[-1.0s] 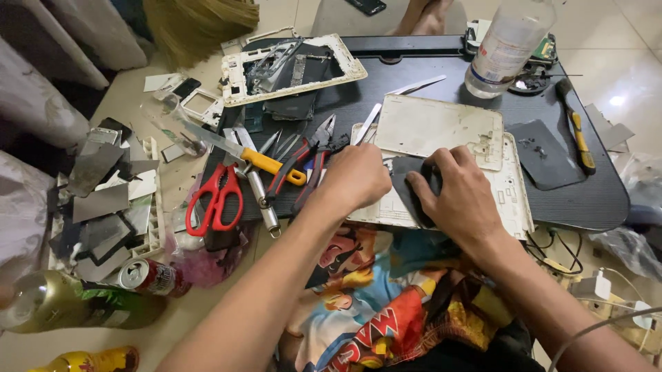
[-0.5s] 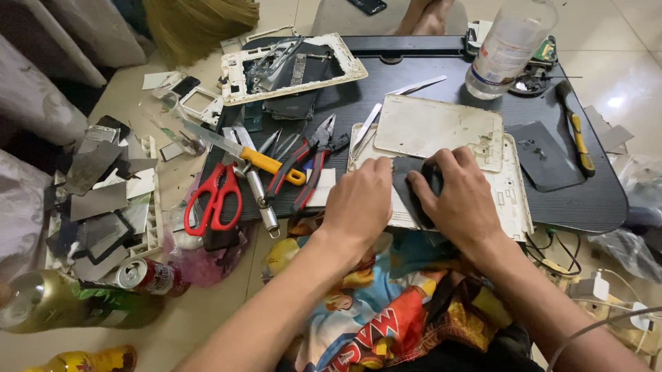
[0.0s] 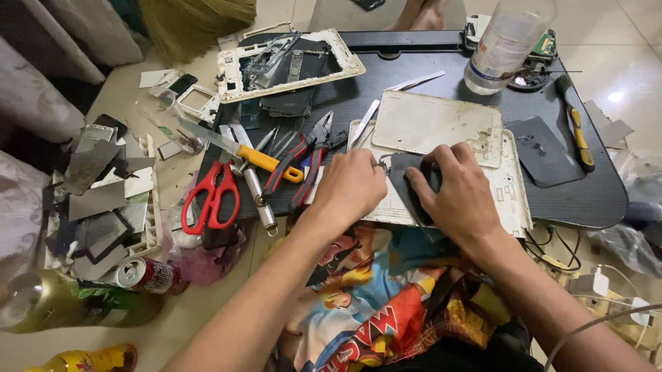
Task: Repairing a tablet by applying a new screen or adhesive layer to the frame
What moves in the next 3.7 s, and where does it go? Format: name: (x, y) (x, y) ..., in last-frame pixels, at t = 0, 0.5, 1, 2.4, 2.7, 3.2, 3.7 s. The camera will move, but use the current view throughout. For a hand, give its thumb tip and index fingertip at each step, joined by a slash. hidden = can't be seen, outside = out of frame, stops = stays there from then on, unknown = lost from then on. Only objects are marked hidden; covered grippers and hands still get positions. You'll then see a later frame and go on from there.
left hand: (373, 168)/(372, 175) (380, 165)/(377, 171) (376, 175)/(377, 172) (379, 167)/(375, 175) (378, 167)/(375, 173) (384, 171)/(377, 175) (381, 178)/(385, 172)

